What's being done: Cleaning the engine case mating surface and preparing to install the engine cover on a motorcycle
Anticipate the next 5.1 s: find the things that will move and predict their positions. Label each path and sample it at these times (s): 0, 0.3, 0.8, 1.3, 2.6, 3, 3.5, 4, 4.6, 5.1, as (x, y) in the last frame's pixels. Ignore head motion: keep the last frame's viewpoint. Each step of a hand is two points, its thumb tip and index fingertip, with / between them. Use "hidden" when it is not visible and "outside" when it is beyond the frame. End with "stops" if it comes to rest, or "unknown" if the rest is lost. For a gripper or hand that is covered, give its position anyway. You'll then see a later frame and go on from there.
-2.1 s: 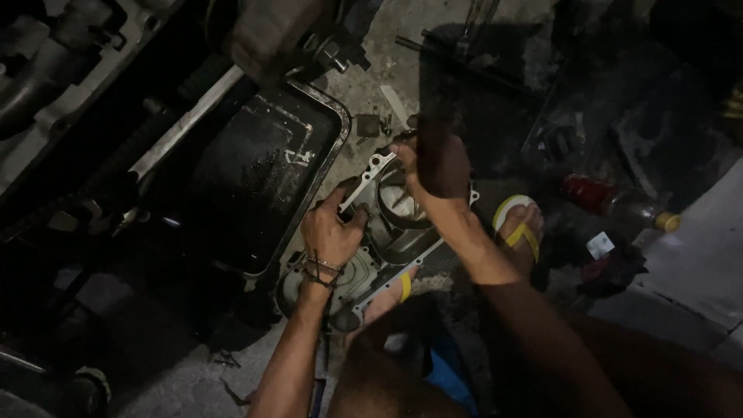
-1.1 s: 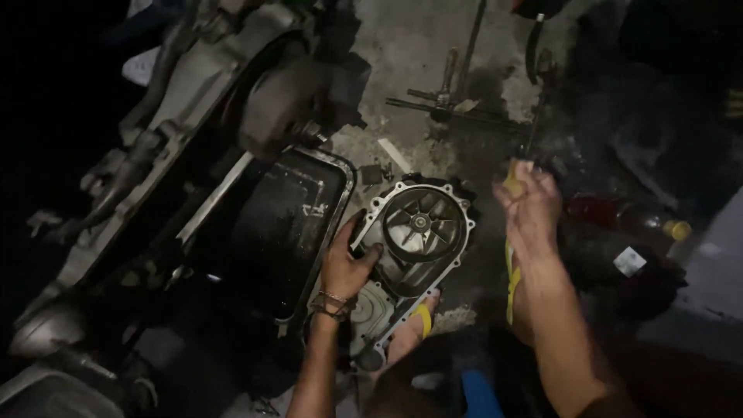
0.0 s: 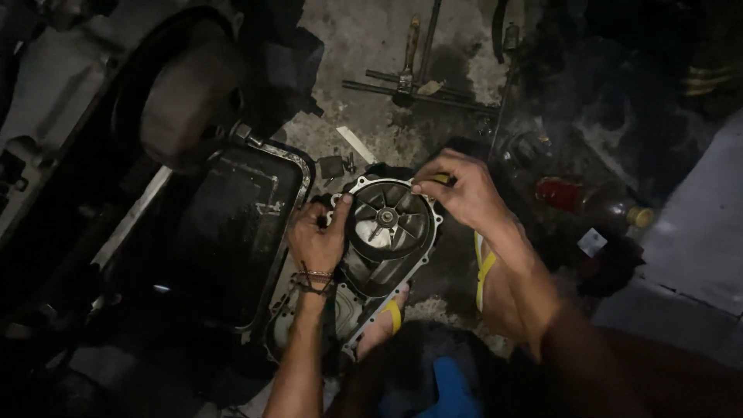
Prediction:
silver metal engine cover: (355, 272) (355, 271) (358, 269) (360, 272) (367, 276) (369, 276) (364, 274) (379, 264) (352, 274) (349, 270)
small yellow sanding pad: (439, 179) (434, 180) (404, 172) (398, 167) (424, 205) (432, 209) (519, 174) (477, 195) (468, 204) (461, 211)
left hand: (350, 198)/(330, 221) (350, 197)/(333, 220) (355, 199)/(335, 221) (352, 198)/(338, 225) (363, 203)/(344, 230) (365, 205)/(347, 229) (353, 203)/(339, 230) (351, 208)/(351, 211) (276, 267)/(265, 241) (283, 324)/(269, 325)
right hand: (416, 189)/(418, 177) (411, 185)/(418, 173) (380, 182)/(388, 171) (388, 166)/(392, 157) (415, 192)/(429, 189) (424, 196)/(439, 194) (520, 167)/(531, 168) (480, 189)/(490, 187) (446, 219)/(450, 202) (455, 204)/(457, 188)

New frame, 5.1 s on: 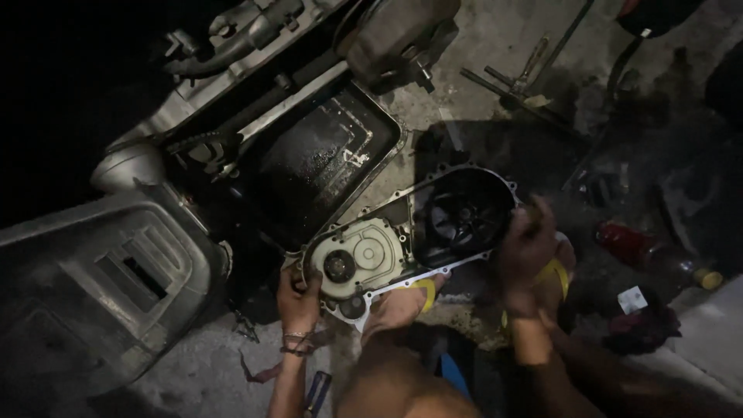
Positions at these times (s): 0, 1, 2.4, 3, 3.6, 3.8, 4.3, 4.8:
silver metal engine cover: (404, 242) (402, 225) (389, 221) stops
small yellow sanding pad: (531, 218) hidden hidden hidden hidden hidden (411, 131) (393, 157)
left hand: (320, 273)/(306, 270) (313, 305)/(294, 276) (322, 308)/(301, 274) (288, 264)/(305, 261) (288, 262)/(307, 261) (290, 264)/(305, 263) stops
right hand: (528, 209)/(532, 198) (512, 172)/(520, 147) (476, 154)/(488, 147) (488, 151)/(523, 107) (435, 169)/(441, 154) (424, 153)/(425, 132) (412, 139)/(410, 124) (395, 154)/(411, 171)

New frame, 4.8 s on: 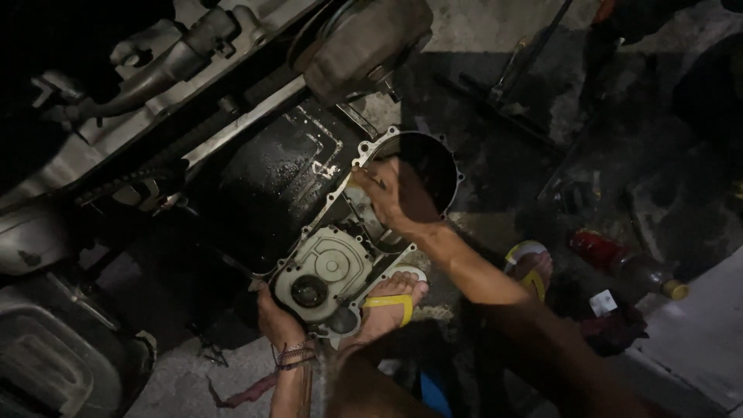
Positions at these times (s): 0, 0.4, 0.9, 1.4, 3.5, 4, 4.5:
small yellow sanding pad: (360, 175) (361, 166) (362, 168) (379, 145) (357, 162) (360, 157) (375, 163)
right hand: (363, 171)/(380, 190) (367, 174)/(353, 163) (359, 165)/(378, 196) (382, 150)/(388, 156) (366, 172)/(349, 152) (367, 178)/(357, 150) (382, 177)/(363, 153)

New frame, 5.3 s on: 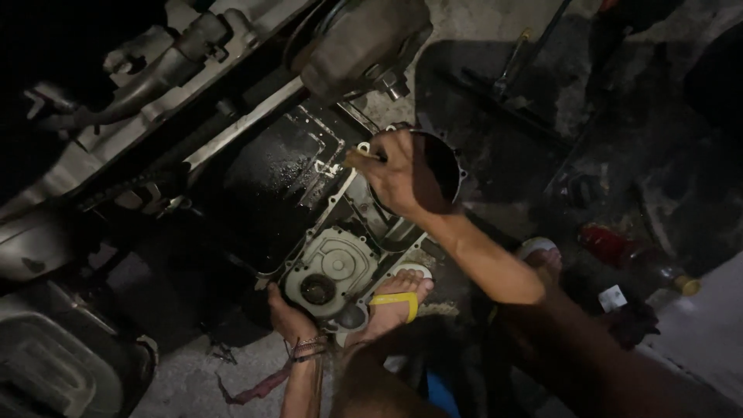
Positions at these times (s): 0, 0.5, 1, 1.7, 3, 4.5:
small yellow sanding pad: (358, 158) (363, 155) (350, 170) (337, 201) (330, 220) (326, 251)
left hand: (266, 288)/(292, 281) (267, 287)/(292, 279) (264, 288)/(288, 278) (269, 274)/(276, 274) stops
right hand: (355, 165)/(345, 152) (376, 172)/(359, 154) (366, 183)/(353, 162) (350, 224)/(344, 187) (333, 224)/(320, 211) (326, 265)/(338, 258)

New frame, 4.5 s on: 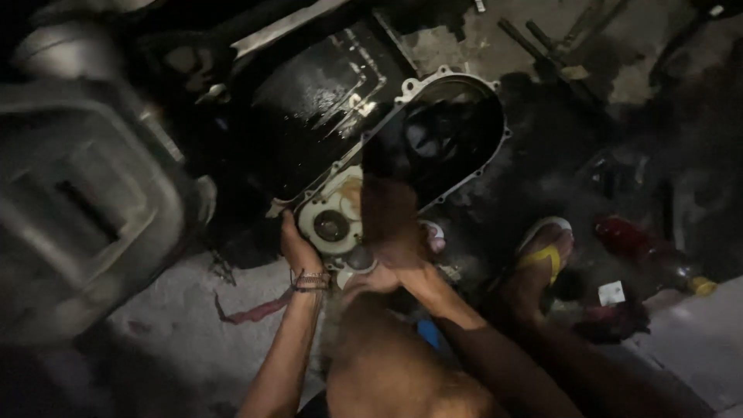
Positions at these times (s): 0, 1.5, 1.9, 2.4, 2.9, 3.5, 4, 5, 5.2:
silver metal engine cover: (392, 172) (408, 185) (407, 179) (406, 185) stops
small yellow sanding pad: (352, 189) (410, 178) (401, 171) (397, 173) (402, 167) (383, 175) (402, 156) (387, 174) (400, 161)
left hand: (289, 205)/(293, 206) (294, 235)/(303, 237) (294, 233)/(304, 237) (293, 238)/(305, 240) (293, 240)/(304, 239) (294, 241)/(304, 242) (294, 245)/(305, 246) (291, 242)/(295, 241) (292, 244)/(293, 237)
right hand: (350, 202)/(361, 201) (389, 175)/(391, 168) (381, 168)/(388, 163) (378, 167)/(391, 166) (378, 163)/(389, 163) (362, 168)/(375, 164) (386, 146)/(399, 153) (365, 161)/(385, 170) (383, 148)/(395, 157)

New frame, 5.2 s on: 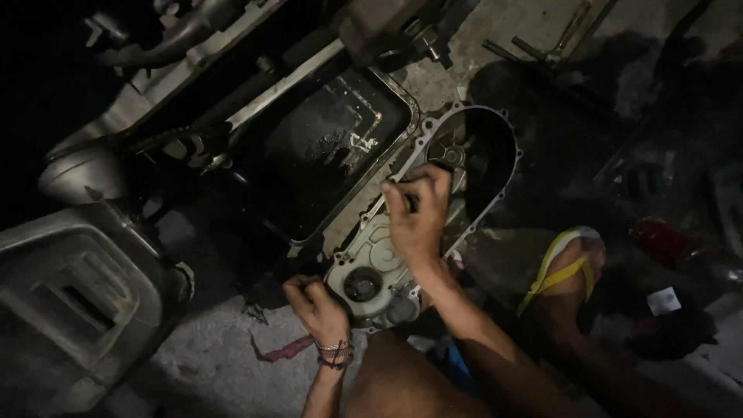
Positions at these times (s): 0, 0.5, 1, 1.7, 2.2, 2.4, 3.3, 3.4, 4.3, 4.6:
small yellow sanding pad: (403, 196) (406, 186) (402, 217) (392, 220) (391, 220) (401, 211) (407, 206) (428, 187) (396, 218) (399, 214)
right hand: (384, 186)/(397, 192) (388, 173)/(404, 177) (381, 213)/(386, 204) (376, 216)/(381, 214) (372, 218)/(379, 217) (379, 207)/(387, 206) (385, 205)/(394, 205) (404, 184)/(412, 186) (375, 209)/(381, 214) (380, 205)/(383, 212)

